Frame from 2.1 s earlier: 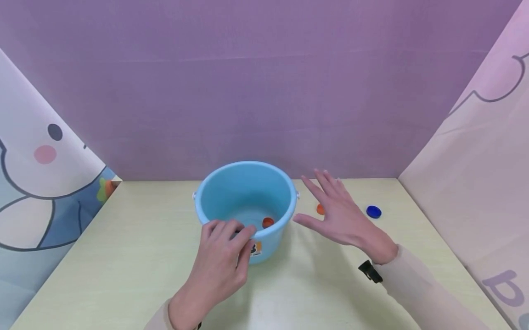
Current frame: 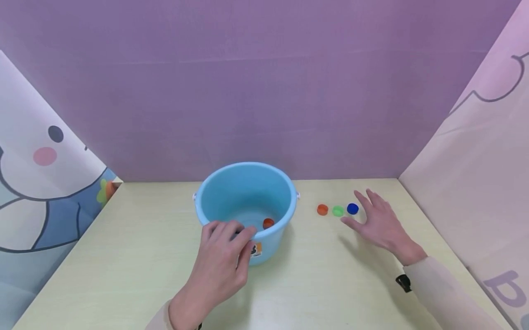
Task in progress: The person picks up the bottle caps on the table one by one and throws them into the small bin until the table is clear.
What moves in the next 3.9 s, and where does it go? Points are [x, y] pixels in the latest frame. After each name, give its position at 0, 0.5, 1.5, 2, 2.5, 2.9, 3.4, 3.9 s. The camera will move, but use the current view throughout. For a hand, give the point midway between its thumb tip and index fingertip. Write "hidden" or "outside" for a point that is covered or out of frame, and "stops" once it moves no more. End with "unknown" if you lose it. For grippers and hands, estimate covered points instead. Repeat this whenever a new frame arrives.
right hand: [348, 206] [361, 205] [371, 207] [373, 208] [374, 208] [376, 209] [377, 212] [377, 214]

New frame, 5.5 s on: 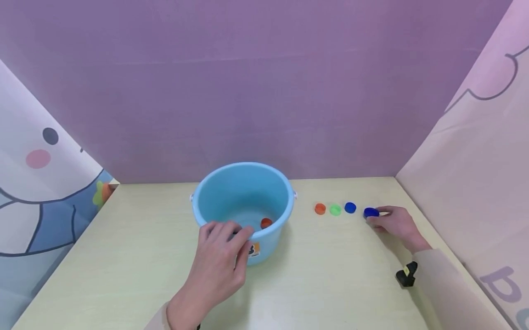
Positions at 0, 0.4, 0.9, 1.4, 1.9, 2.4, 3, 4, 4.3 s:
large dark blue bottle cap: [371, 213] [368, 212] [362, 207] [355, 204] [344, 201] [335, 196] [322, 195] [309, 187] hidden
right hand: [372, 216] [368, 214] [362, 209] [356, 206] [345, 203] [336, 199] [322, 199] [307, 190] unknown

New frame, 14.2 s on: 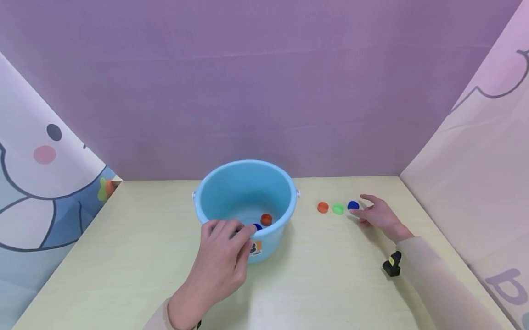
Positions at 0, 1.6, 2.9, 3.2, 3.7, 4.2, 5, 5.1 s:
small blue bottle cap: [353, 206] [355, 206] [347, 199] [342, 196] [336, 196] [328, 195] [317, 197] [316, 197]
right hand: [355, 204] [353, 209] [347, 200] [341, 198] [336, 198] [326, 197] [315, 200] [315, 200]

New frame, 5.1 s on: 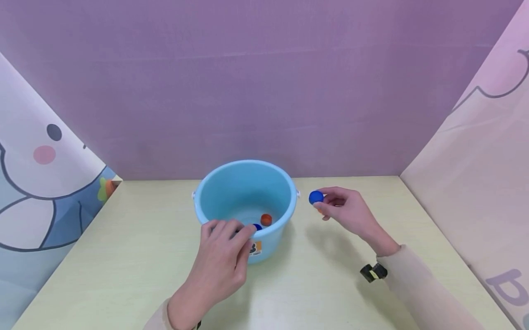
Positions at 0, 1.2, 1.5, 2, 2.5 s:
small blue bottle cap: [316, 197] [309, 208] [307, 207] [303, 206] [297, 201]
right hand: [315, 200] [307, 212] [306, 212] [301, 210] [295, 207]

